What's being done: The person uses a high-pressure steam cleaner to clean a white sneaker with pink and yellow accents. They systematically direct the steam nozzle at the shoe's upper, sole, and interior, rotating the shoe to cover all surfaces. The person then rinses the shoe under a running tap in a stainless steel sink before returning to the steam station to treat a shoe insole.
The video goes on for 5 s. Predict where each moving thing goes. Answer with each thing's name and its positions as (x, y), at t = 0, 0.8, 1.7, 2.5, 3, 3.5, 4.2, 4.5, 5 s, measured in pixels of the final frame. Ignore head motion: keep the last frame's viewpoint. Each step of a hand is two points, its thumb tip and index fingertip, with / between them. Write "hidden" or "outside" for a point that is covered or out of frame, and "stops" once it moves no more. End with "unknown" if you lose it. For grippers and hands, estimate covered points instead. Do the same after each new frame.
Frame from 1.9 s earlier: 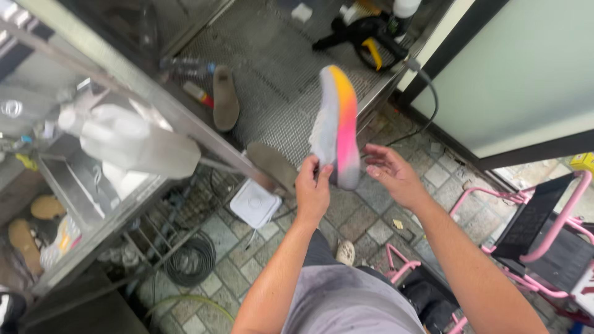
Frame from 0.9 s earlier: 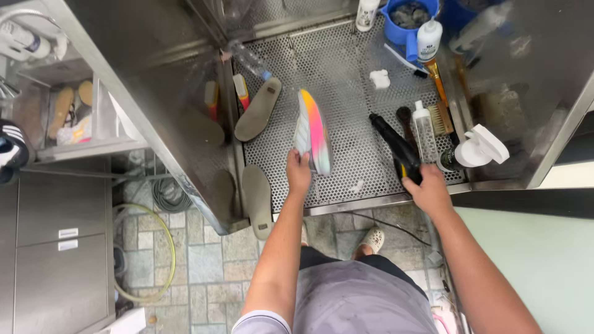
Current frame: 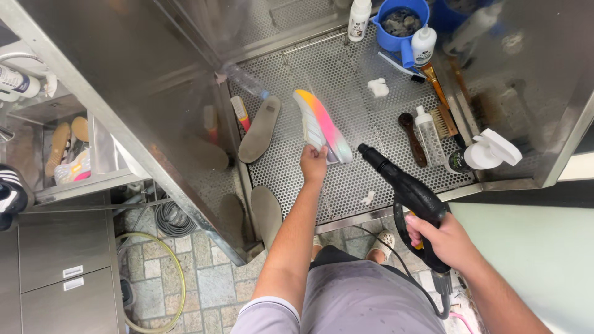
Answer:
white sneaker with pink and yellow sole: (321, 126) (323, 136) (320, 133) (327, 104) (323, 102) (332, 112) (324, 108) stops
black spray gun with yellow trigger: (414, 197) (434, 230) (433, 199) (429, 225) (426, 221) (426, 217) (422, 215) (421, 219) (427, 219)
left hand: (325, 148)/(319, 152) (308, 139)/(316, 148) (307, 137)/(313, 150) (330, 125)/(330, 130) (330, 122)/(328, 124) (337, 148)/(341, 135) (342, 126)/(338, 129) (343, 128)/(338, 130) (338, 121)/(332, 129)
right hand: (409, 219)/(412, 226) (432, 257)/(430, 257) (427, 223)/(425, 229) (414, 257)/(415, 259) (408, 257)/(407, 253) (402, 250)/(404, 251) stops

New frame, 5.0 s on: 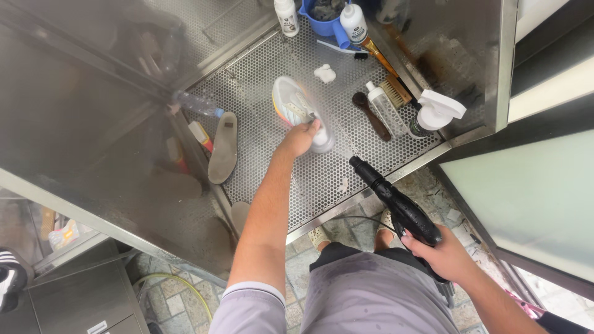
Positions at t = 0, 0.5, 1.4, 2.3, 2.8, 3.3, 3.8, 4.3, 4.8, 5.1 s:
white sneaker with pink and yellow sole: (302, 112) (301, 112) (299, 115) (296, 127) (296, 132) (296, 132) (295, 130) (290, 134) (305, 132) (315, 139)
black spray gun with yellow trigger: (405, 212) (406, 212) (415, 206) (406, 213) (394, 212) (391, 210) (396, 203) (403, 201) (429, 203) (424, 200)
left hand: (317, 120)/(317, 129) (320, 117)/(316, 129) (308, 135)/(312, 135) (333, 134)/(326, 135) (332, 124)/(327, 132) (331, 124)/(324, 133) (328, 123)/(325, 128) (327, 125)/(323, 129) (312, 131)/(307, 124) (329, 157)/(317, 132)
right hand: (405, 241)/(408, 241) (406, 242)/(408, 241) (414, 234)/(417, 234) (407, 243)/(412, 243) (396, 241)/(404, 244) (392, 238)/(398, 240) (397, 232)/(401, 233) (402, 229)/(406, 226) (426, 234)/(428, 228) (420, 233)/(422, 228)

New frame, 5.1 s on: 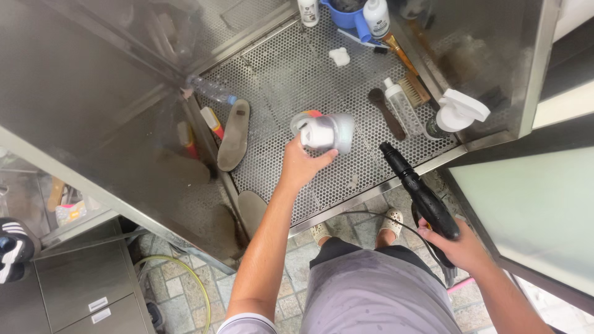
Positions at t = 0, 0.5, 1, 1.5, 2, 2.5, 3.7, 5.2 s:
white sneaker with pink and yellow sole: (322, 133) (312, 121) (307, 120) (303, 117) (303, 122) (303, 123) (303, 124) (309, 118)
black spray gun with yellow trigger: (426, 199) (425, 197) (412, 194) (399, 197) (387, 195) (386, 196) (391, 195) (402, 192)
left hand: (335, 152)/(325, 126) (326, 167)/(326, 155) (309, 146)/(306, 132) (293, 133)/(305, 126) (295, 138)/(307, 134) (293, 141)/(306, 134) (294, 140)/(306, 137) (313, 137)/(314, 137)
right hand: (421, 231)/(422, 227) (421, 229)/(422, 225) (413, 224)/(414, 222) (397, 225)/(405, 233) (386, 224)/(398, 234) (386, 226)/(400, 235) (390, 226)/(392, 225) (404, 222)/(410, 222)

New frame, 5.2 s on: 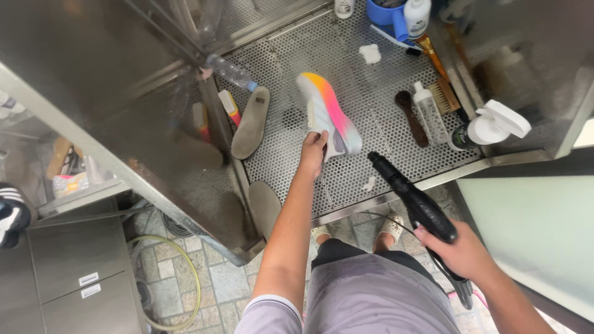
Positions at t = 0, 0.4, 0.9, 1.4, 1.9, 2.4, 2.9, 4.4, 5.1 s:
white sneaker with pink and yellow sole: (328, 114) (322, 123) (324, 121) (324, 121) (325, 122) (325, 124) (333, 131) (337, 139) (335, 144)
black spray gun with yellow trigger: (420, 204) (415, 205) (411, 207) (397, 201) (388, 196) (389, 190) (427, 206) (463, 191) (454, 195)
left hand: (329, 135)/(330, 134) (308, 136)/(321, 131) (311, 134)/(325, 129) (294, 140)/(324, 129) (292, 140)/(328, 132) (302, 140)/(330, 133) (349, 157)/(342, 150) (335, 149)/(339, 145) (337, 152)/(337, 150)
right hand: (419, 234)/(424, 234) (411, 233)/(424, 247) (408, 233)/(424, 248) (396, 229)/(408, 237) (387, 223)/(400, 233) (387, 218)/(395, 226) (424, 231)/(423, 230) (456, 212)/(461, 220) (447, 215)/(451, 223)

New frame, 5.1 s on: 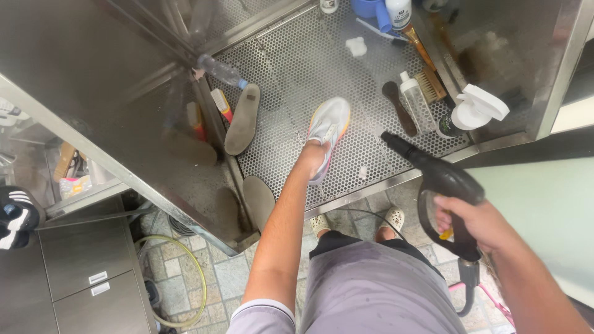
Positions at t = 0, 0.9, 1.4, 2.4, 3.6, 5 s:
white sneaker with pink and yellow sole: (328, 135) (320, 140) (321, 134) (317, 120) (312, 106) (307, 107)
black spray gun with yellow trigger: (444, 179) (435, 191) (430, 189) (412, 198) (417, 198) (394, 175)
left hand: (329, 144)/(330, 141) (311, 150)/(308, 148) (337, 172)/(331, 162) (302, 138)/(298, 125) (300, 115)/(299, 106) (295, 114)/(294, 104)
right hand: (437, 200)/(442, 208) (428, 218)/(427, 213) (424, 214)/(423, 213) (409, 227)/(410, 228) (416, 225)/(418, 228) (392, 197)/(399, 207)

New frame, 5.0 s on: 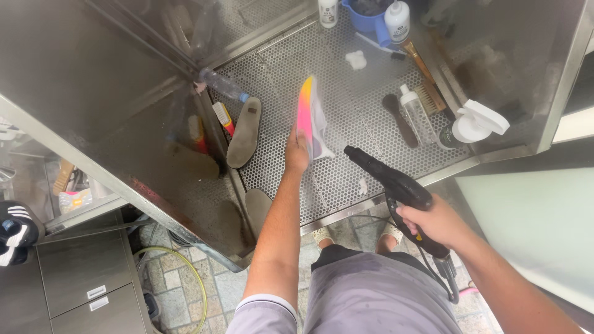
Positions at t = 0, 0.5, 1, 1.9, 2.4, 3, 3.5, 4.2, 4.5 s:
white sneaker with pink and yellow sole: (312, 121) (311, 120) (311, 120) (317, 136) stops
black spray gun with yellow trigger: (400, 187) (401, 183) (399, 174) (419, 176) (423, 166) (430, 152) (424, 161) (419, 191) (412, 203)
left hand: (300, 128)/(299, 118) (301, 128)/(300, 119) (301, 129)/(300, 119) (307, 144)/(295, 128) (311, 132)/(298, 120) stops
right hand: (399, 209)/(407, 220) (401, 206)/(409, 217) (399, 199)/(402, 203) (416, 198)/(417, 203) (421, 188)/(432, 202) (426, 174)/(436, 188) (421, 183)/(433, 194) (417, 215)/(424, 220) (411, 228)/(422, 234)

